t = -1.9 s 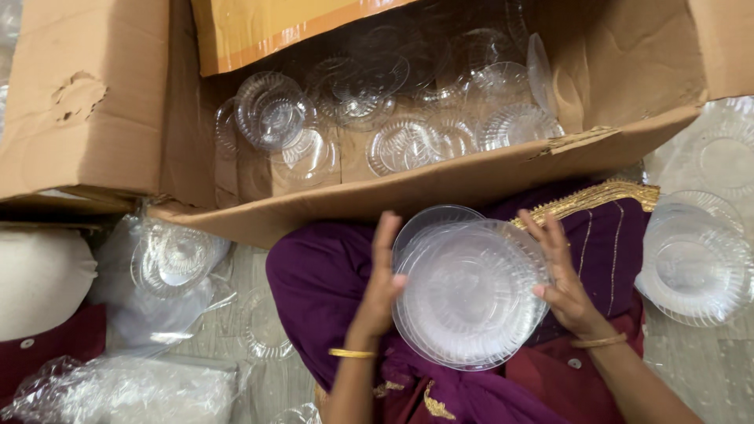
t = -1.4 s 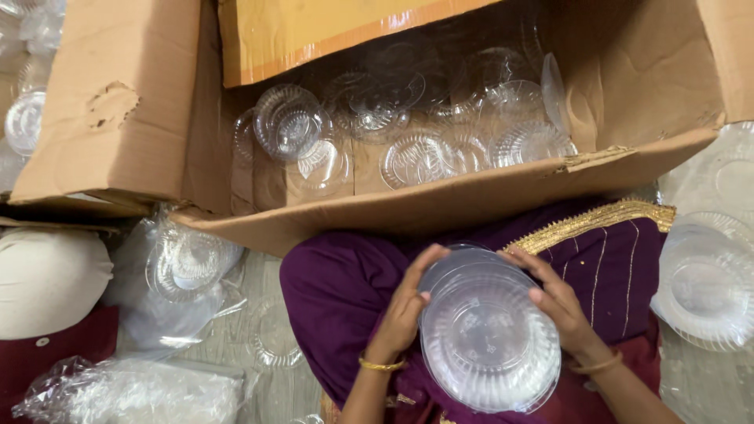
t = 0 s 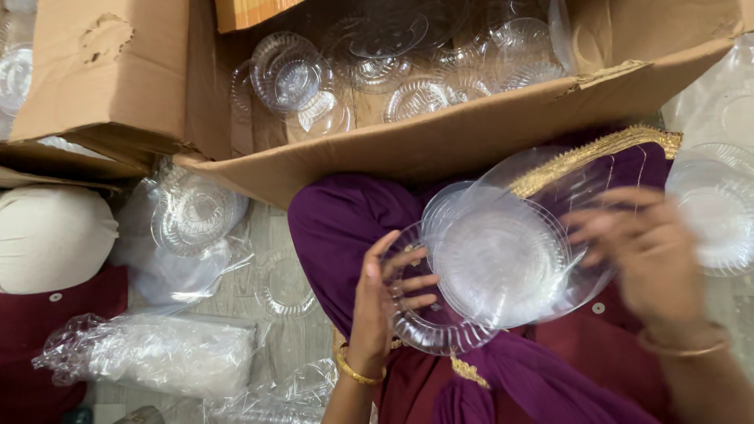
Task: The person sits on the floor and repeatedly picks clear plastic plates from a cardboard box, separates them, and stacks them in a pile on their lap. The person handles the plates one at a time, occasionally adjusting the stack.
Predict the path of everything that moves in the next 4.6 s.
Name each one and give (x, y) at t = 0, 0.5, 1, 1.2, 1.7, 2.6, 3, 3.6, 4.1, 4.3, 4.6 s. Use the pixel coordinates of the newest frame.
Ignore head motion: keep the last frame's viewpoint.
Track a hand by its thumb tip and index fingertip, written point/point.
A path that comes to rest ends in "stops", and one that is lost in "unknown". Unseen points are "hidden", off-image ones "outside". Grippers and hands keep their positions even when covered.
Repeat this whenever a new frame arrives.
stack of clear plastic plates: (438, 289) (440, 294) (438, 292) (445, 294) (475, 279) (454, 285) (450, 293) (428, 299) (410, 306) (412, 307) (438, 307)
left hand: (376, 262)/(392, 234) (387, 279)/(395, 232) (379, 257)/(399, 228) (390, 258)/(404, 228) (422, 253)/(425, 223) (386, 242)/(405, 213) (395, 266)/(399, 229) (365, 252)/(394, 231) (361, 289)/(371, 241) (360, 274)/(377, 241) (384, 268)/(400, 236)
right hand: (596, 221)/(599, 200) (664, 185)/(672, 171) (581, 215)/(584, 192) (505, 267)/(500, 233) (543, 253)/(538, 234) (724, 222)/(721, 207) (530, 224)/(534, 199) (694, 192)/(699, 180) (500, 227)/(503, 193) (582, 168)/(586, 159) (533, 236)/(533, 207)

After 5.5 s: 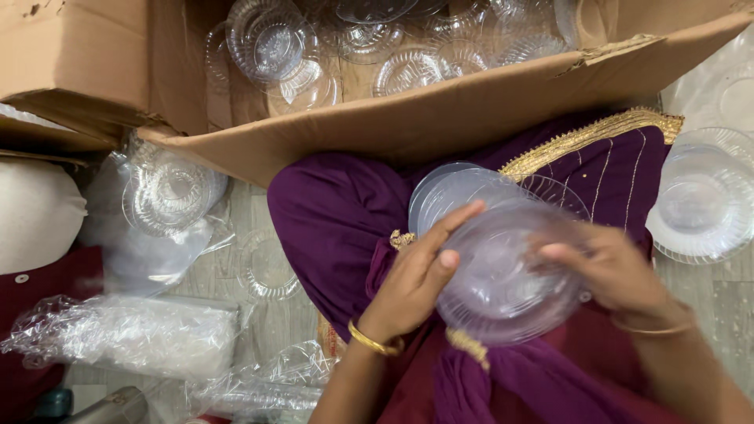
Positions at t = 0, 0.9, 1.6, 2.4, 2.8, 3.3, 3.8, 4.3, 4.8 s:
stack of clear plastic plates: (511, 272) (559, 240) (599, 217) (577, 249) (544, 311) (579, 299) (606, 327) (582, 333) (579, 339)
left hand: (456, 240)/(463, 201) (463, 235)/(482, 218) (396, 203)/(395, 200) (431, 226)/(444, 205) (479, 246)/(497, 233) (456, 249)/(470, 231) (410, 188)/(411, 176) (429, 187)/(425, 176) (459, 201)/(455, 184)
right hand: (556, 248)/(540, 237) (609, 217)/(608, 181) (635, 208)/(635, 184) (632, 251)/(610, 212) (584, 314)/(566, 280) (618, 311)/(606, 278) (644, 318)/(635, 283) (630, 330)/(611, 289) (628, 333)/(603, 290)

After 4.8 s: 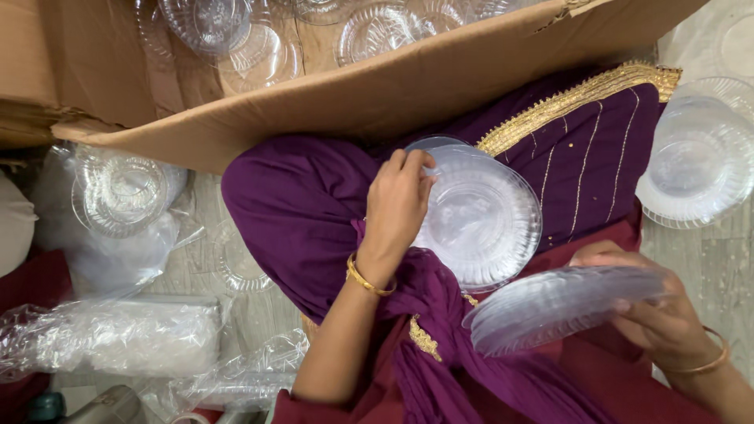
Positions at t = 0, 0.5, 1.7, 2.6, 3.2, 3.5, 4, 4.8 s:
stack of clear plastic plates: (565, 310) (548, 294) (530, 285) (513, 289) (512, 294) (512, 296) (508, 289) (521, 284)
left hand: (437, 176)/(432, 158) (454, 205)/(439, 178) (466, 237)/(473, 229) (449, 224)/(473, 228) (391, 187)/(389, 182) (421, 216)/(428, 215) (439, 196)/(438, 180) (400, 189)/(408, 176)
right hand: (615, 302)/(591, 259) (596, 283)/(567, 246) (568, 274)/(578, 229) (542, 279)/(553, 218) (541, 288)/(537, 248) (546, 294)/(547, 246) (544, 283)/(567, 218) (565, 277)/(569, 233)

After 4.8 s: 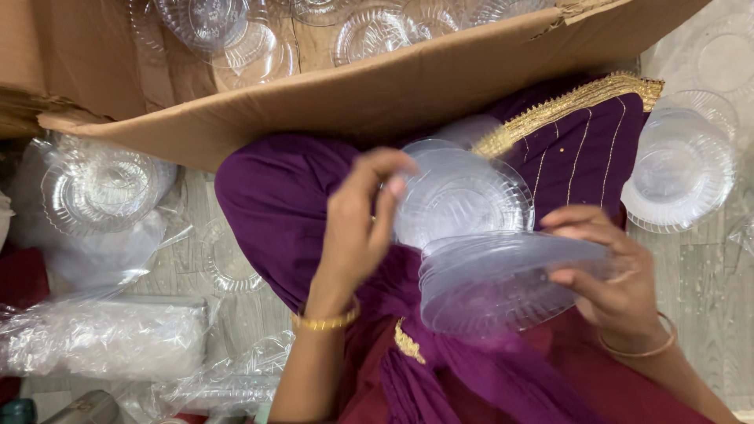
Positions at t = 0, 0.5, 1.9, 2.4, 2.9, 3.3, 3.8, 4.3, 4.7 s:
stack of clear plastic plates: (512, 284) (460, 281) (459, 285) (477, 290) (466, 283) (477, 274) (504, 286) stops
left hand: (396, 188)/(404, 175) (432, 289)/(426, 217) (407, 266)/(411, 233) (419, 269)/(415, 233) (415, 280)/(422, 235) (431, 278)/(406, 207) (382, 170)/(376, 152) (368, 194)/(381, 163) (426, 223)/(455, 209)
right hand: (555, 277)/(559, 234) (509, 243)/(480, 198) (496, 187)/(499, 156) (534, 216)/(508, 215) (556, 129)/(562, 124) (527, 265)/(504, 214) (534, 285)/(518, 239) (537, 292)/(521, 243) (542, 294)/(529, 235)

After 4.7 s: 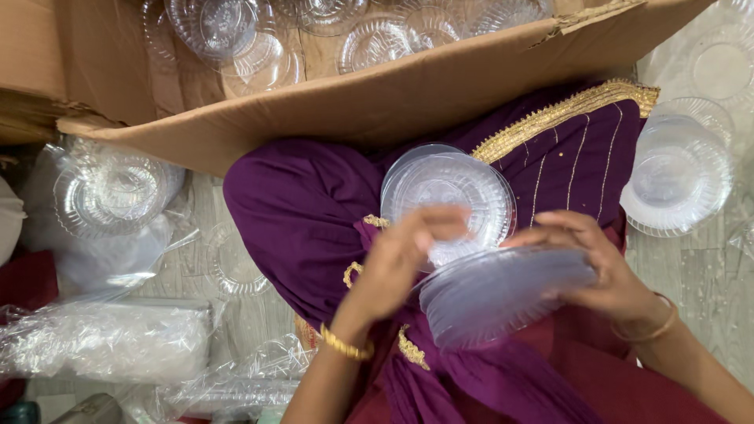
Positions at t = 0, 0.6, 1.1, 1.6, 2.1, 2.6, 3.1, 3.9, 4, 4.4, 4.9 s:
stack of clear plastic plates: (504, 296) (505, 290) (503, 291) (496, 283) (494, 288) (497, 286) (495, 275) (479, 269) (473, 269) (460, 260) (456, 251)
left hand: (429, 227)/(457, 214) (435, 244)/(458, 230) (358, 175)/(356, 160) (420, 186)/(406, 161) (419, 232)/(447, 233) (360, 159)/(363, 149) (429, 178)/(415, 154) (398, 217)/(429, 207) (388, 222)/(422, 207) (399, 240)/(405, 203) (410, 236)/(395, 198)
right hand: (543, 299)/(530, 240) (539, 295)/(538, 235) (536, 291)/(523, 240) (530, 283)/(526, 218) (527, 282)/(522, 216) (527, 285)/(515, 233) (525, 276)/(518, 218) (505, 264)/(504, 197) (492, 258)/(494, 191) (474, 243)/(474, 193) (466, 219)/(469, 181)

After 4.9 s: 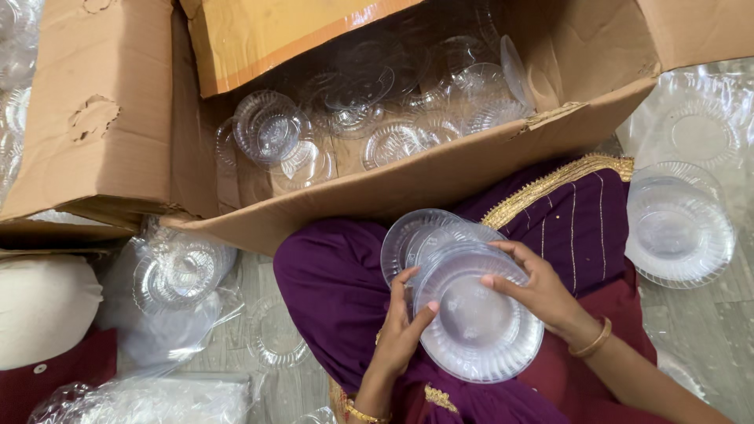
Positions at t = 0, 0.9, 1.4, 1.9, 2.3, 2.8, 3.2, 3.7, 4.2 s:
stack of clear plastic plates: (478, 313) (513, 335) (476, 332) (451, 321) (452, 325) (374, 304) (383, 267) (490, 281) (473, 286)
left hand: (433, 300)/(417, 267) (344, 253)/(344, 245) (428, 321)/(421, 278) (392, 319)/(387, 288) (396, 318)/(383, 289) (376, 356)/(320, 303) (353, 289)/(325, 266) (413, 266)/(424, 255) (430, 279)/(408, 254)
right hand: (483, 282)/(483, 248) (540, 331)/(528, 291) (496, 305)/(483, 263) (506, 215)/(507, 198) (487, 305)/(495, 262) (403, 299)/(408, 246) (407, 273)/(411, 216) (509, 272)/(521, 230) (496, 282)/(519, 240)

